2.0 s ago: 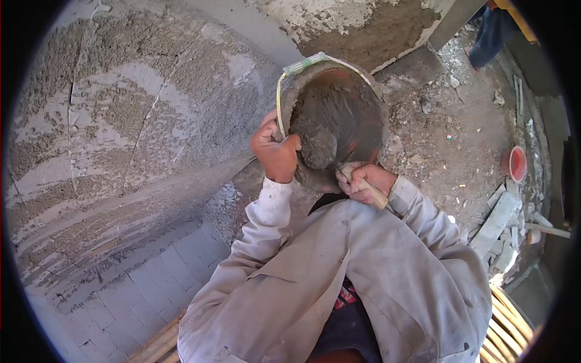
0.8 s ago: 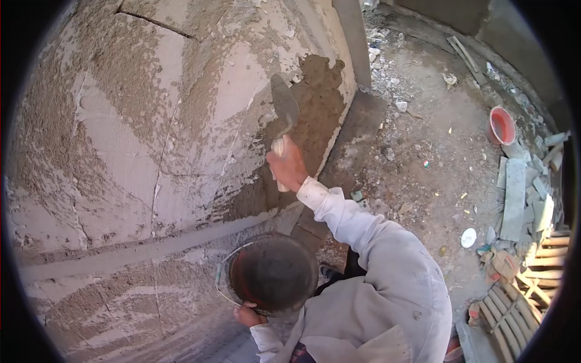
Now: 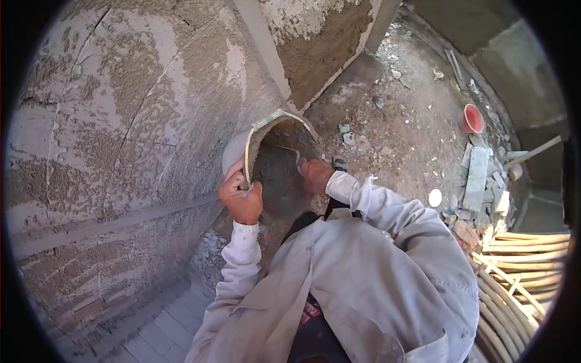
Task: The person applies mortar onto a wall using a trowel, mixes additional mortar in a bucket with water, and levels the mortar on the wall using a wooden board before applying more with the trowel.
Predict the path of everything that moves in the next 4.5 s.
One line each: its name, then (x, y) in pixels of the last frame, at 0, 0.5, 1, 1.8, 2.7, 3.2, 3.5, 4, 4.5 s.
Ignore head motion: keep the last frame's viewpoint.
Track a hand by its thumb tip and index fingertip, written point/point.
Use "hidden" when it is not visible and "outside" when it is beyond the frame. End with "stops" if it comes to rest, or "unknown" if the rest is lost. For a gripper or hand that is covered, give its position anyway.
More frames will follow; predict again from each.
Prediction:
mortar-coated bucket with wire handle: (277, 165) (266, 167) (271, 148) (256, 199) (233, 228) (249, 205) (276, 185) (241, 192) (213, 232)
wooden-handled trowel: (298, 161) (280, 207) (353, 110) (293, 137) (263, 219) (295, 189) (287, 215) (298, 201) (415, 118)
left hand: (254, 185)/(245, 184) (236, 184)/(230, 181) (240, 174)/(231, 163) (223, 229)/(223, 228) (208, 246)/(198, 249) (238, 230)/(231, 235) (248, 214)/(239, 217) (210, 217)/(197, 200) (196, 262)/(185, 254)
right hand: (304, 181)/(303, 166) (296, 219)/(291, 216) (357, 134)/(354, 125) (295, 166)/(295, 153) (278, 233)/(274, 215) (298, 213)/(291, 204) (304, 235)/(299, 229) (315, 227)/(308, 218) (385, 97)/(391, 101)

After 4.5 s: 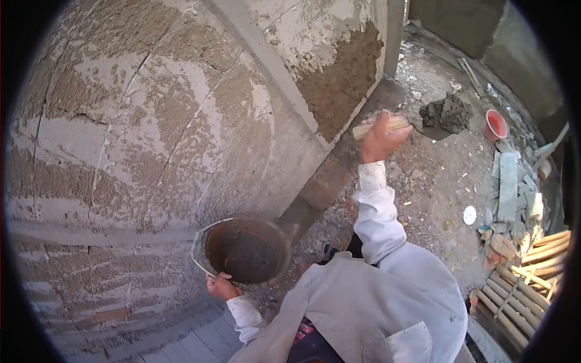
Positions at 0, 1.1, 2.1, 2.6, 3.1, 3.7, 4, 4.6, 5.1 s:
mortar-coated bucket with wire handle: (245, 250) (247, 248) (224, 266) (228, 245) (234, 235) (241, 246) (268, 224) (368, 122) (434, 53)
wooden-handled trowel: (417, 125) (264, 237) (262, 268) (240, 274) (303, 215) (385, 102) (316, 32) (493, 96) (517, 112)
left hand: (226, 277)/(217, 269) (224, 264)/(216, 266) (217, 279)/(207, 280) (210, 263)/(204, 263) (212, 252)/(204, 244) (220, 264)/(216, 265) (260, 259)/(259, 256) (362, 127)/(362, 127) (428, 54)/(425, 56)
right hand: (385, 111)/(393, 115) (284, 269)/(278, 243) (268, 285)/(271, 282) (254, 287)/(249, 283) (308, 237)/(306, 229) (365, 94)/(373, 100) (307, 54)/(310, 42) (483, 97)/(487, 99) (511, 109)/(512, 112)

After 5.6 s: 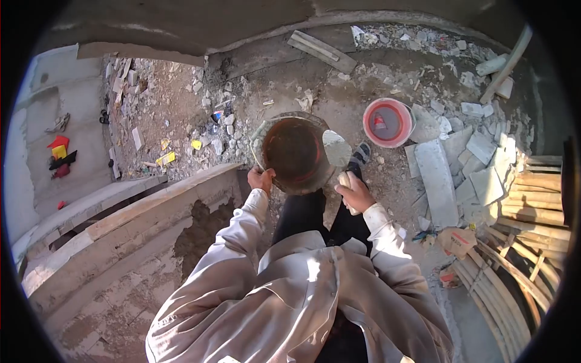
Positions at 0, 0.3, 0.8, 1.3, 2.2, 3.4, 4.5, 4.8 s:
mortar-coated bucket with wire handle: (294, 152) (330, 124) (276, 98) (197, 103) (208, 97) (219, 102) stops
wooden-handled trowel: (341, 169) (356, 141) (314, 102) (229, 50) (224, 67) (224, 65) (225, 58) (223, 60)
left hand: (272, 172)/(268, 171) (304, 140)/(302, 139) (258, 123)/(255, 121) (191, 120)/(194, 127) (209, 105)/(209, 107) (214, 115)/(217, 118) stops
right hand: (338, 188)/(343, 179) (353, 153)/(360, 149) (316, 114)/(327, 112) (228, 55)/(237, 58) (223, 68)/(228, 70) (226, 69)/(230, 67) (226, 56)/(230, 56) (224, 62)/(228, 60)

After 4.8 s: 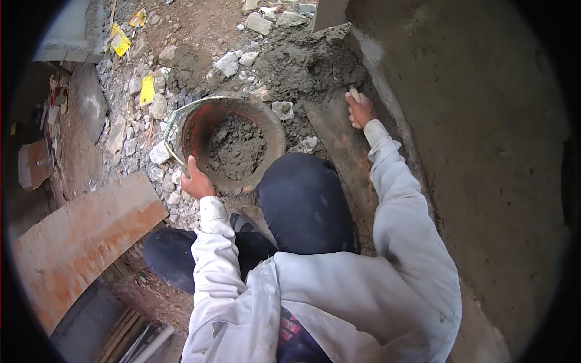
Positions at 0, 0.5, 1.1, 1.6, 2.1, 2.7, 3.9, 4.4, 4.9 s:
mortar-coated bucket with wire handle: (232, 143) (236, 140) (237, 139) (235, 140) (235, 142) (234, 144) (235, 140) (245, 130) (240, 139)
wooden-handled trowel: (350, 87) (365, 130) (331, 120) (303, 87) (294, 95) (334, 79) (371, 108) (263, 147) (267, 148)
left hand: (190, 157)/(194, 162) (195, 150)/(198, 156) (196, 152)/(197, 154) (190, 154)/(195, 161) (189, 154)/(195, 159) (189, 158)/(196, 163) (205, 160)/(198, 156) (214, 164)/(209, 160) (200, 171)/(195, 171)
right hand: (346, 94)/(350, 101) (366, 135)/(364, 145) (328, 146)/(338, 141) (294, 96)/(301, 101) (285, 102)/(289, 110) (324, 81)/(326, 84) (363, 119)/(369, 123) (262, 165)/(265, 153) (262, 160)/(256, 153)

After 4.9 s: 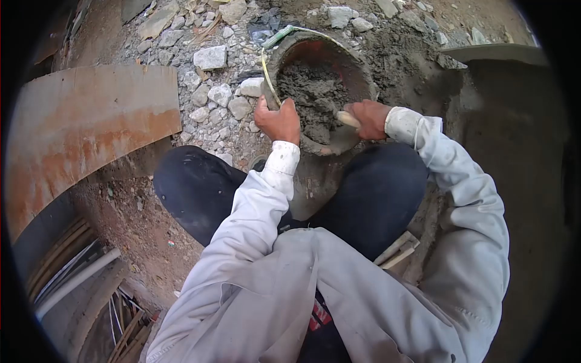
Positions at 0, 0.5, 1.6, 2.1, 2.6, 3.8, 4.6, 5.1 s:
mortar-coated bucket with wire handle: (318, 91) (311, 98) (318, 237) (302, 311) (294, 300) (294, 300) (292, 311) (288, 309)
wooden-handled trowel: (336, 114) (343, 112) (307, 326) (307, 326) (307, 326) (307, 326) (293, 316) (293, 320)
clear plastic cup with red label: hidden hidden (281, 317) (281, 317) (275, 335) (295, 345) hidden hidden
left hand: (285, 102)/(275, 98) (278, 91)/(257, 68) (340, 296)/(320, 292) (301, 345)/(291, 345) (262, 333)/(263, 322) (271, 319)/(272, 304) (286, 315)/(303, 313) (281, 312)/(297, 310)
right hand: (359, 129)/(351, 117) (366, 125)/(363, 113) (203, 361)/(204, 358) (272, 320)/(272, 315) (267, 332)/(269, 332) (292, 343)/(301, 344) (283, 316)/(291, 316) (282, 318)/(289, 317)

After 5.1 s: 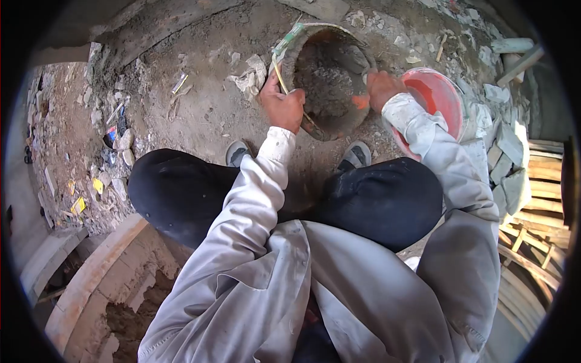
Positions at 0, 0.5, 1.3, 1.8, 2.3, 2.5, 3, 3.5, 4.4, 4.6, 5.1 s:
mortar-coated bucket with wire handle: (326, 82) (319, 86) (318, 86) (312, 88) (318, 81) (324, 84) (324, 86) (313, 84) (325, 92) (326, 95) (322, 90)
wooden-handled trowel: (363, 71) (336, 109) (344, 103) (335, 125) (327, 96) (349, 77) (338, 90) (335, 115) (345, 82) (326, 80) (331, 120)
left hand: (299, 91)/(285, 62) (292, 95)/(280, 66) (287, 93)/(273, 64) (275, 96)/(262, 68) (284, 88)/(272, 60) (301, 91)/(294, 58) (302, 91)/(297, 59) (274, 90)/(267, 64) (302, 100)/(301, 65) (292, 105)/(291, 70) (291, 95)/(283, 62)
right hand: (369, 96)/(372, 83) (347, 131)/(347, 109) (356, 120)/(357, 109) (344, 143)/(345, 133) (340, 117)/(339, 115) (360, 96)/(359, 86) (344, 108)/(349, 95) (345, 134)/(348, 124) (357, 94)/(356, 82) (344, 99)/(338, 85) (340, 141)/(344, 130)

